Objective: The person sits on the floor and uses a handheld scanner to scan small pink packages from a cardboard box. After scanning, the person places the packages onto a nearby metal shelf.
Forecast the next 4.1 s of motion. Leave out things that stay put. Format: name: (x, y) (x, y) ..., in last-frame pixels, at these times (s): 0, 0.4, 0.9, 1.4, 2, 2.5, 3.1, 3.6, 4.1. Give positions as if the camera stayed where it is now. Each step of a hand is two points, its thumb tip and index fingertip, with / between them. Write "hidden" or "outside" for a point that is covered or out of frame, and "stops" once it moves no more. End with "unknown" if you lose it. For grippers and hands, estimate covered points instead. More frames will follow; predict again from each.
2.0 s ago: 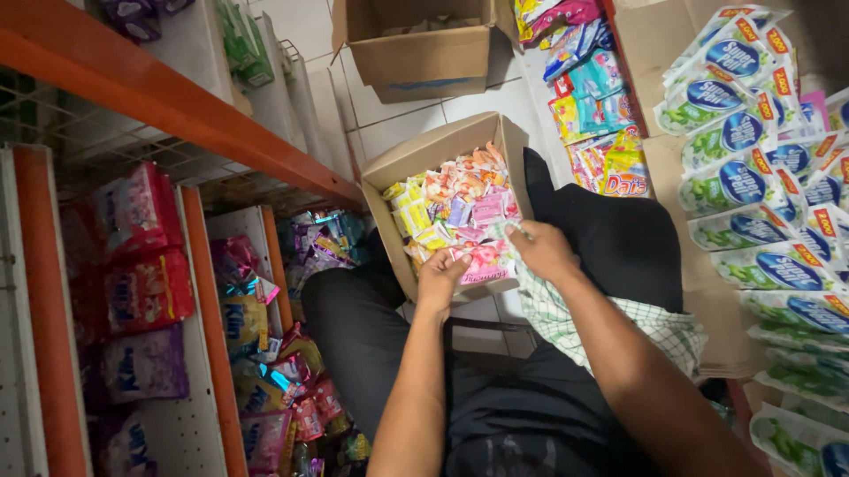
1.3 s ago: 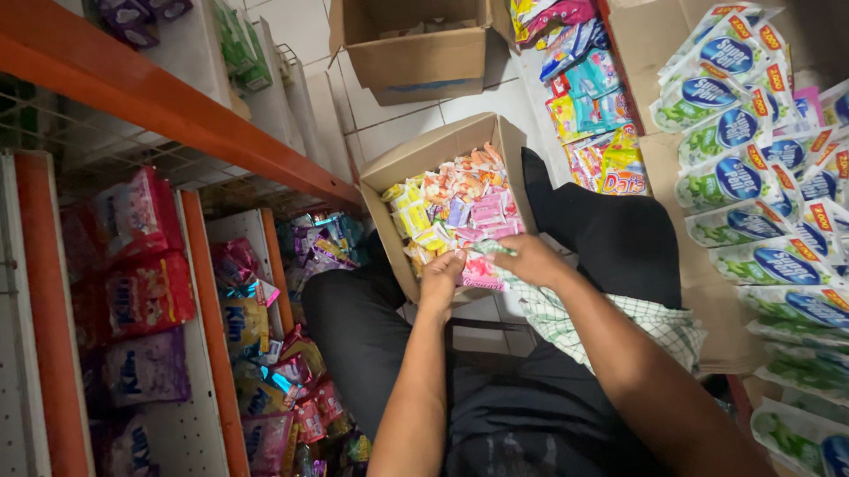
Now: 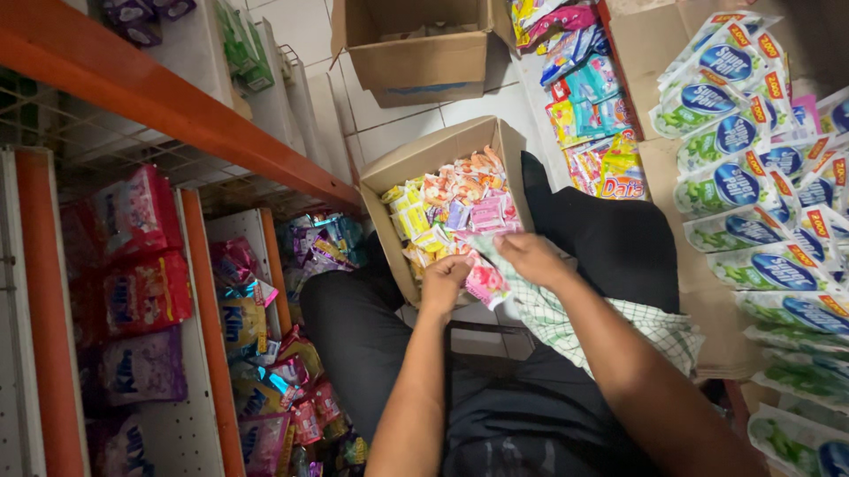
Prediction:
left hand: (470, 261)/(474, 261) (476, 264)/(475, 258) (475, 263)/(479, 263) (490, 275)/(488, 260) (498, 288)/(497, 271) (487, 278)/(480, 264) (467, 255)/(476, 251) (471, 261)/(477, 253) (488, 275)/(486, 262)
right hand: (497, 242)/(499, 252) (493, 253)/(497, 254) (486, 263)/(488, 258) (498, 239)/(502, 247) (493, 247)/(507, 254) (493, 260)/(491, 244) (495, 245)/(495, 244) (488, 271)/(488, 256) (493, 255)/(498, 251)

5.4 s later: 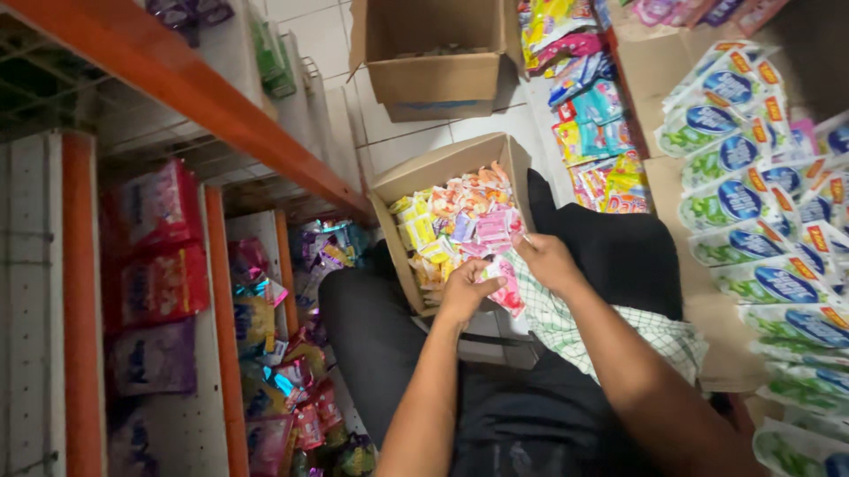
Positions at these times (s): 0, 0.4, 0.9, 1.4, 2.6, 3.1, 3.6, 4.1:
pink soap packet: (504, 286) (495, 294) (495, 294) (499, 282) (488, 271) (479, 270) (469, 261) (476, 263)
left hand: (503, 281)/(498, 267) (487, 272)/(490, 269) (496, 273)/(498, 266) (502, 281)/(504, 269) (492, 276)/(490, 258) (475, 261)/(481, 257) (463, 258)/(471, 252) (466, 260)/(472, 257)
right hand: (515, 241)/(524, 259) (495, 265)/(498, 259) (497, 259)/(495, 250) (521, 232)/(520, 243) (502, 260)/(501, 254) (494, 280)/(489, 275) (489, 292)/(479, 284) (493, 286)/(478, 277)

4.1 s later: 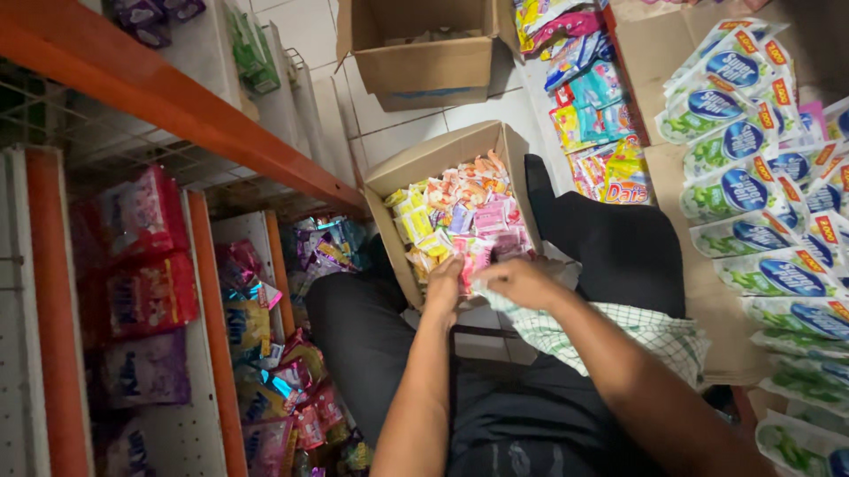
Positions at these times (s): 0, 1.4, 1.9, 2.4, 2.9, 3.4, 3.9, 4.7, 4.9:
pink soap packet: (471, 262) (483, 287) (490, 258) (476, 264) (462, 268) (471, 273) (470, 277) (472, 285) (481, 290)
left hand: (460, 259)/(467, 256) (458, 254)/(484, 260) (446, 251)/(483, 246) (471, 257)/(478, 256) (458, 251)/(462, 246) (468, 258)/(475, 250) (465, 260)/(471, 253) (452, 253)/(484, 255) (460, 255)/(476, 259)
right hand: (488, 286)/(472, 277) (483, 280)/(481, 270) (483, 278)/(492, 239) (487, 266)/(487, 256) (484, 282)/(480, 275) (483, 277)/(486, 273) (483, 279)/(482, 272) (478, 289)/(474, 279) (488, 275)/(481, 265)

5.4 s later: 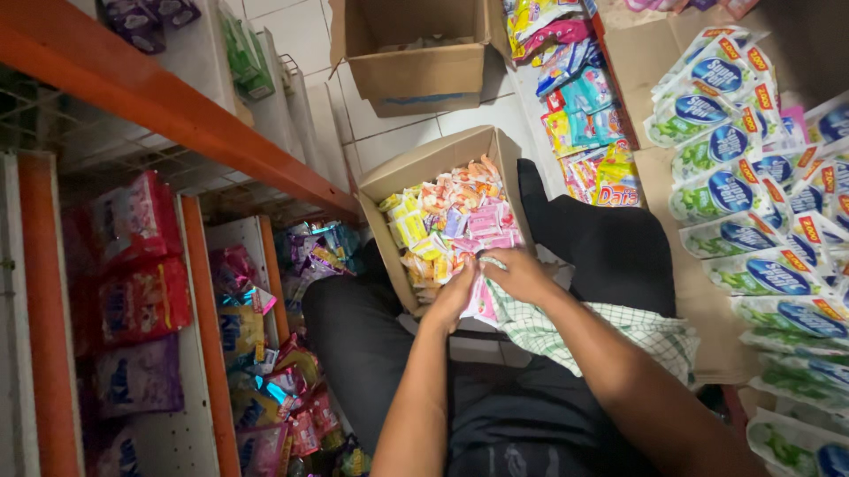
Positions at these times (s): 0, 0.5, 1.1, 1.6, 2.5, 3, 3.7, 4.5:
pink soap packet: (482, 294) (475, 262) (476, 271) (473, 272) (474, 267) (478, 271) (489, 276) (468, 264)
left hand: (468, 258)/(483, 265) (474, 267)/(466, 257) (461, 259)/(470, 257) (451, 255)/(464, 260) (464, 260)/(463, 254) (465, 265)/(462, 259) (480, 271)/(480, 262) (453, 252)/(455, 248)
right hand: (483, 268)/(482, 260) (503, 238)/(506, 237) (490, 258)/(490, 251) (486, 261)/(482, 250) (484, 273)/(485, 259) (516, 228)/(518, 227) (491, 260)/(498, 258) (485, 270)/(485, 262)

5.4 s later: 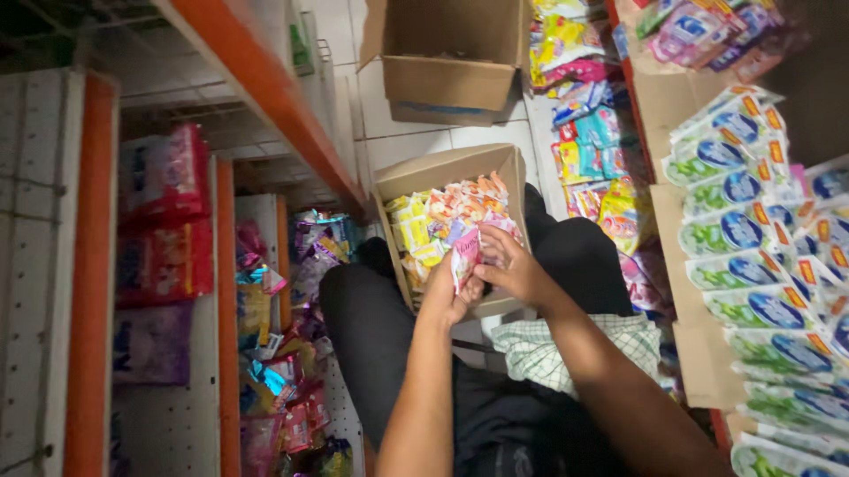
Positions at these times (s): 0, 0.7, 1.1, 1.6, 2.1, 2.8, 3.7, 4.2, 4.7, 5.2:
pink soap packet: (466, 256) (383, 297) (387, 316) outside hidden outside outside hidden hidden hidden
green-and-white checkered cloth: (574, 348) (574, 348) (574, 348) (574, 348) (574, 348) (574, 348) (574, 348) (574, 348) (574, 348) (635, 316)
left hand: (455, 245)/(472, 256) (382, 312)/(382, 306) (394, 359)/(380, 345) unknown
right hand: (478, 271)/(480, 228) (391, 280)/(383, 275) (401, 290)/(397, 291) outside unknown

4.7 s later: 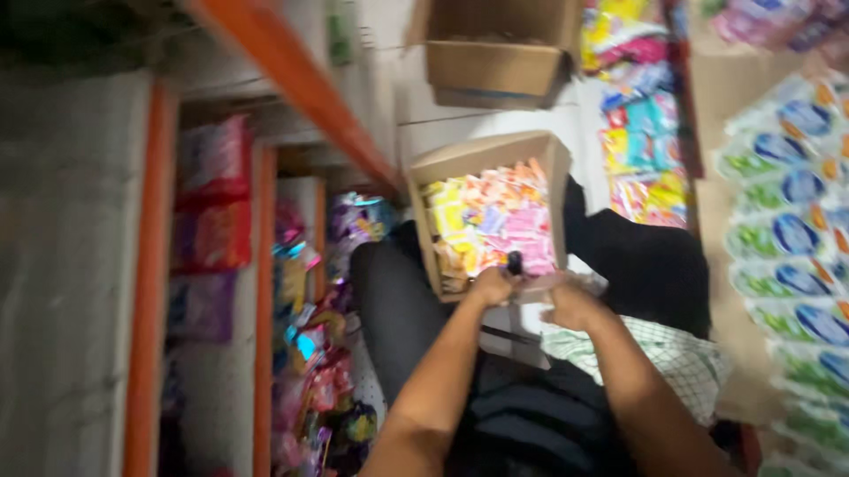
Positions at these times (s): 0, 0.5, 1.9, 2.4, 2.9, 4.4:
green-and-white checkered cloth: (634, 360) (639, 312) (607, 271) (643, 319) (676, 351) (683, 342)
pink soap packet: hidden (536, 251) (522, 216) (568, 264) (571, 292) (563, 266)
left hand: (520, 280)/(512, 289) (524, 251)/(521, 258) (525, 218)/(518, 217) (563, 288)/(555, 249) (562, 297)/(564, 271) (560, 263)/(560, 262)
right hand: (540, 324)/(547, 315) (552, 267)/(553, 266) (562, 231)/(567, 237) (607, 249)/(610, 242) (575, 258)/(581, 265) (570, 245)/(574, 258)

